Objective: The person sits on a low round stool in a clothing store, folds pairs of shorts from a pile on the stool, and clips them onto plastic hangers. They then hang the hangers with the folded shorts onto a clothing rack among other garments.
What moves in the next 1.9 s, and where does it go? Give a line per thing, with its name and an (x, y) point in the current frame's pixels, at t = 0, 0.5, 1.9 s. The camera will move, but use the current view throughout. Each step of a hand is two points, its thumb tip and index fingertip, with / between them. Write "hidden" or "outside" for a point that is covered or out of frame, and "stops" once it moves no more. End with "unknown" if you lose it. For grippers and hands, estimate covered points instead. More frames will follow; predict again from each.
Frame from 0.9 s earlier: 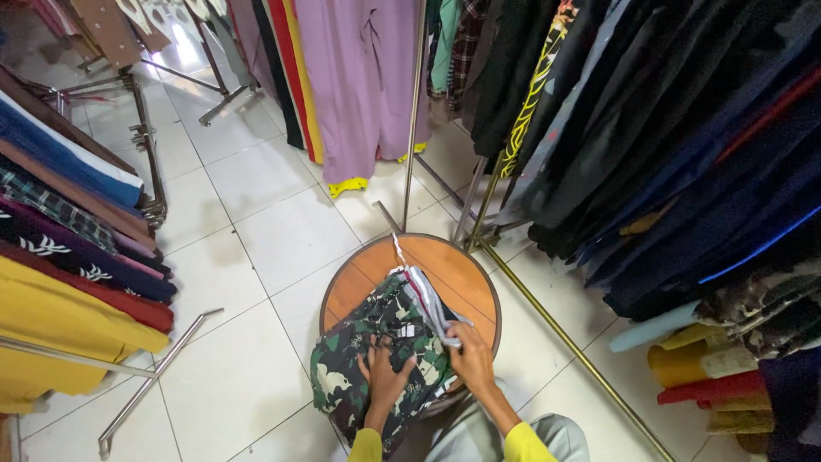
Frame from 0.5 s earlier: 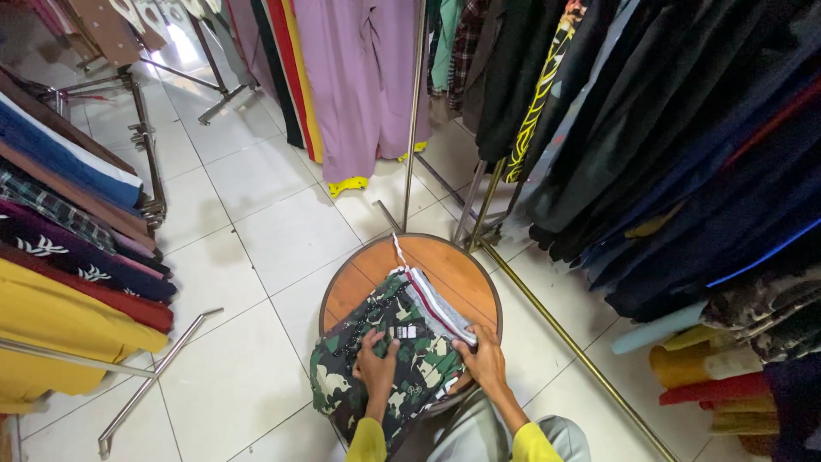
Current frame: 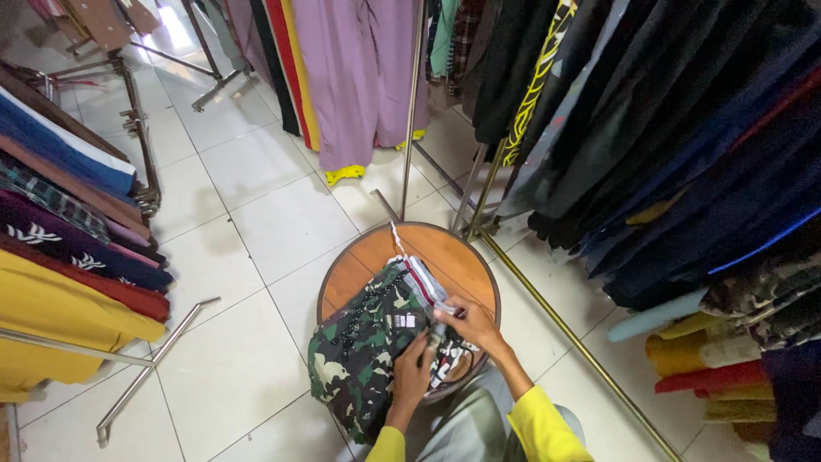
black shorts with white print: (448, 361) (443, 345) hidden
left hand: (435, 350)/(424, 332) (395, 337)/(395, 334) (357, 435)/(346, 397)
right hand: (437, 316)/(445, 310) (464, 327)/(470, 326) (465, 354)/(477, 325)

